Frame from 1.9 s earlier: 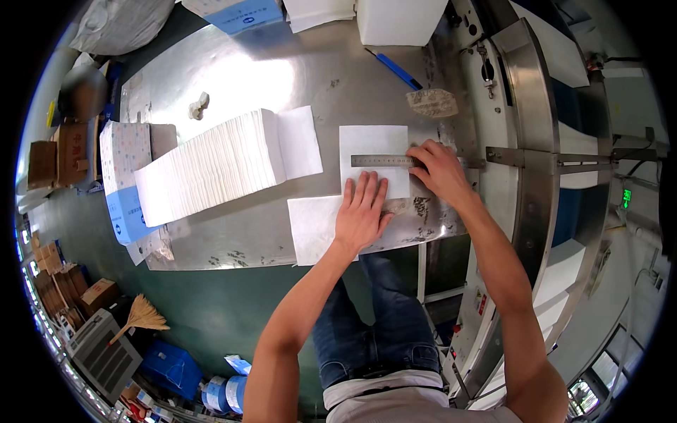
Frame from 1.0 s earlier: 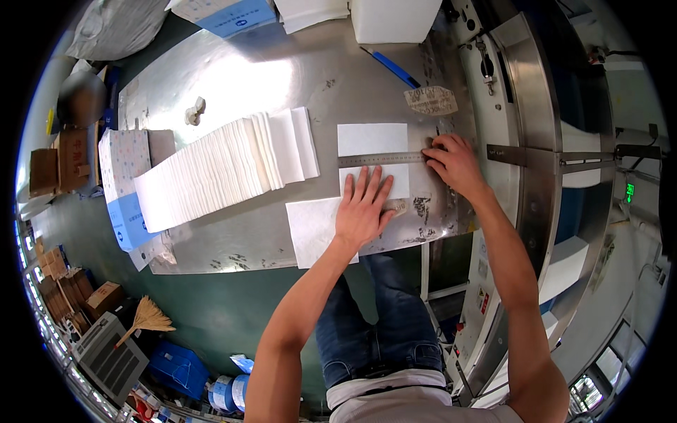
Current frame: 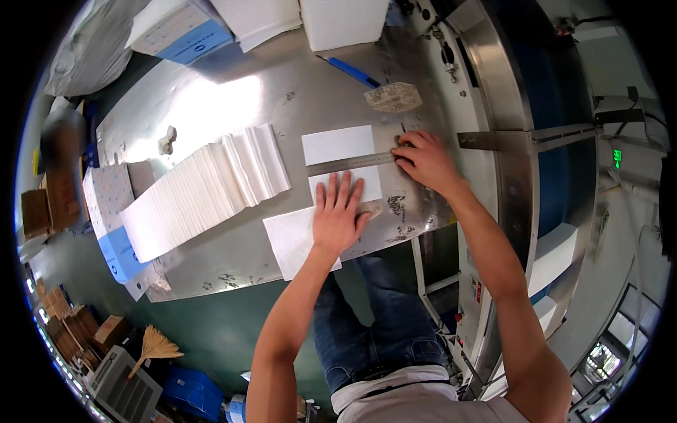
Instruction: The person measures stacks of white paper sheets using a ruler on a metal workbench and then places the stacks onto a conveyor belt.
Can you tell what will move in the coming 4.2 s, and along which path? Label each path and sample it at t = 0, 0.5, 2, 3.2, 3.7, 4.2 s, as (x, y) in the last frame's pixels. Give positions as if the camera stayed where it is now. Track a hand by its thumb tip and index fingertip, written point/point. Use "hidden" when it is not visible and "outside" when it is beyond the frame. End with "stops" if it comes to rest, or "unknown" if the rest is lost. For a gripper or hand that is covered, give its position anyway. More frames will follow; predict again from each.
steel ruler: (360, 162) (358, 164) (374, 159) stops
long stack of white paper sheets: (198, 191) (198, 191) (193, 201) (226, 194) (614, 261) (553, 264)
left hand: (368, 213)/(360, 180) (367, 215)/(359, 182) (154, 214)/(147, 229) (194, 248)/(173, 227) (576, 254)/(561, 216) (526, 268)/(513, 271)
right hand: (400, 163)/(397, 154) (400, 163)/(396, 154) (233, 161)/(262, 155) (303, 210)/(347, 134) (617, 256)/(630, 234) (559, 235)/(566, 218)

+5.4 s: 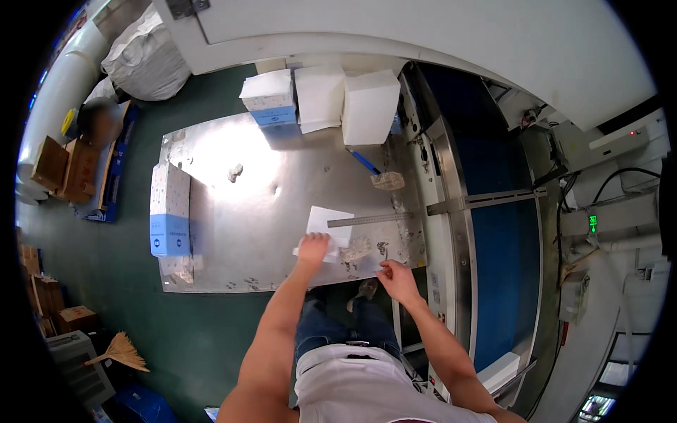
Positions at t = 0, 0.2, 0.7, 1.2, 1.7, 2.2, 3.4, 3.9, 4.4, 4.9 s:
white paper sheet: (330, 225) (304, 238) (307, 270) (279, 296) (254, 320) hidden hidden hidden hidden hidden
white paper sheet: (323, 253) (305, 250) (312, 273) (284, 296) (257, 318) hidden hidden hidden hidden hidden
left hand: (323, 247)/(322, 243) (296, 249)/(294, 248) (311, 277)/(303, 249) (297, 263)/(297, 258) (235, 298)/(257, 281) (253, 336)/(257, 336) (247, 295)/(246, 297) (302, 290)/(299, 291) (317, 289)/(312, 292) (324, 286)/(319, 288)
right hand: (378, 275)/(382, 266) (366, 269)/(370, 260) (311, 263)/(301, 265) (298, 250)/(277, 268) (263, 319)/(244, 315) unknown

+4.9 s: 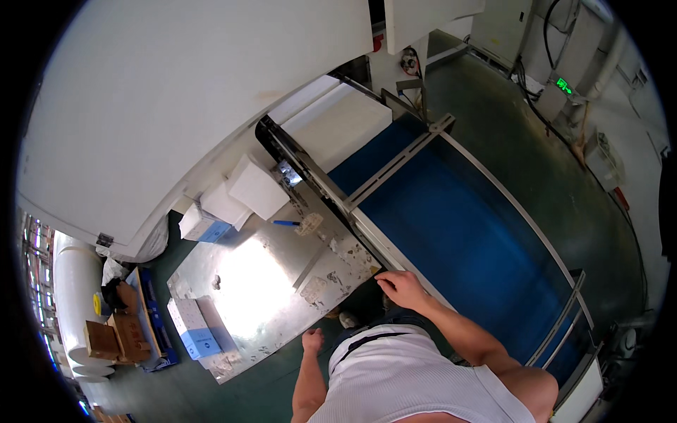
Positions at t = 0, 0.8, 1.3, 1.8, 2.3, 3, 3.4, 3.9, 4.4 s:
left hand: (319, 329)/(319, 332) (322, 327)/(322, 330) (322, 331)/(322, 335) (324, 331)/(324, 334) (374, 276)/(372, 274) (406, 289)/(400, 269) (406, 286)/(401, 262) stops
right hand: (380, 283)/(378, 279) (391, 277)/(388, 274) (394, 283)/(391, 280) (403, 275)/(401, 271) (431, 233)/(430, 229) (419, 235)/(417, 231) (430, 236)/(429, 233) (426, 237)/(426, 234) (423, 242)/(422, 238)

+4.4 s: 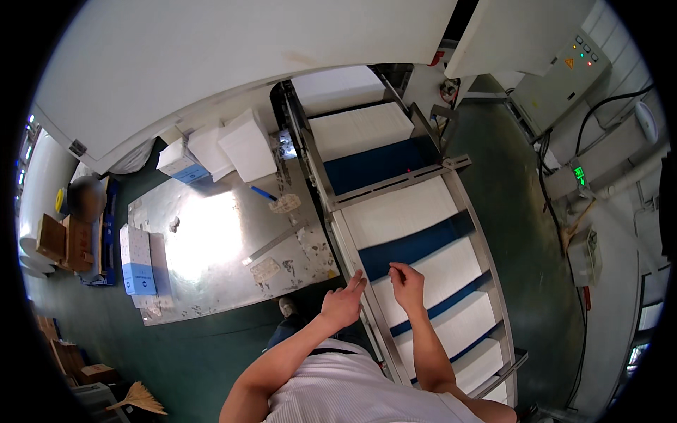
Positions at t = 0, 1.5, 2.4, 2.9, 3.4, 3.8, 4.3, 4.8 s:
long stack of white paper sheets: hidden hidden (385, 118) (385, 118) (402, 163) (409, 219) (432, 267) (183, 246)
left hand: (357, 308)/(363, 281) (358, 307)/(362, 281) (370, 266)/(369, 245) (371, 231)/(354, 211) (372, 219)/(347, 206) (363, 232)/(340, 227) (403, 285)/(381, 262) (191, 261)/(183, 251)
right hand: (392, 270)/(391, 265) (404, 269)/(404, 264) (441, 237)/(443, 233) (435, 203)/(441, 191) (423, 184)/(437, 175) (436, 230)/(450, 232) (485, 282)/(493, 276) (251, 232)/(276, 213)

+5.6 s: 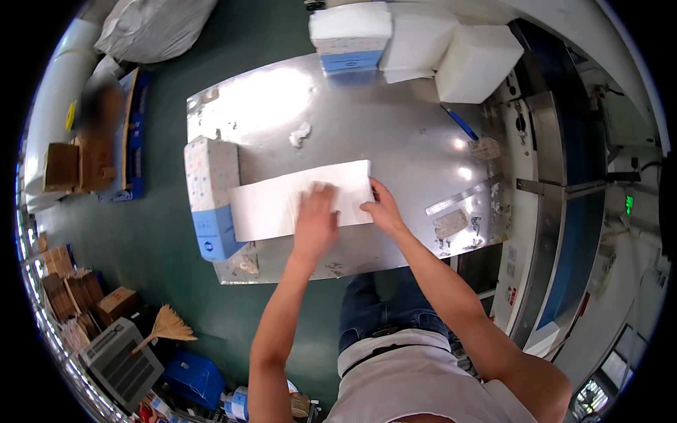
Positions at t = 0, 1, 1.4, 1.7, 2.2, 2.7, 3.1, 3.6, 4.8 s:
steel ruler: (463, 196) (463, 196) (463, 196) (463, 196) (463, 196) (454, 199) (466, 192) (429, 232) (416, 235)
white paper sheet: hidden (366, 188) (385, 183) (407, 183) (404, 229) (401, 233) stops
left hand: (335, 214)/(329, 186) (359, 218)/(374, 198) (360, 218)/(370, 199) (361, 217)/(371, 199) (372, 219)/(379, 199) (404, 261)/(406, 240) (412, 264)/(408, 244) stops
right hand: (361, 204)/(366, 180) (372, 211)/(373, 211) (398, 191)/(397, 190) (425, 183)/(426, 183) (405, 260)/(404, 254) (468, 196)/(468, 187) (482, 202)/(483, 195) (450, 234)/(447, 223) (438, 233)/(435, 225)

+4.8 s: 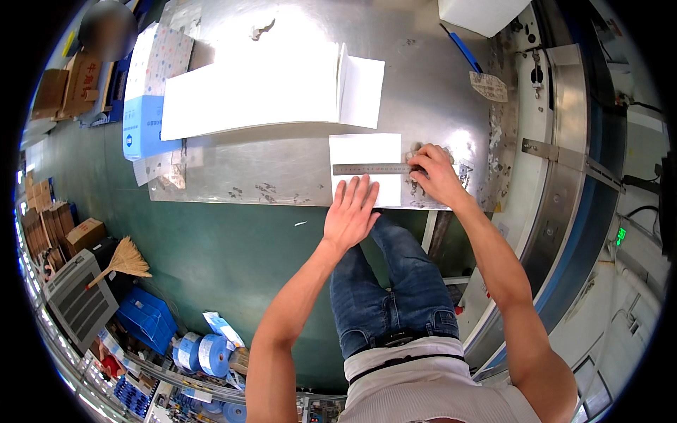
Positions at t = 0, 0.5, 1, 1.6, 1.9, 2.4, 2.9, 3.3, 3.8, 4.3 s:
steel ruler: (383, 169) (380, 169) (384, 168) (381, 169) (381, 169) (382, 168) (383, 168) (383, 168) (427, 159) (446, 163)
right hand: (414, 176)/(411, 164) (413, 174)/(408, 165) (412, 174)/(408, 164) (412, 173)/(409, 165) (413, 173)/(410, 166) (414, 174)/(411, 165) (412, 173)/(409, 166) (411, 173)/(408, 166) (448, 162)/(444, 151) (388, 76)/(384, 94)

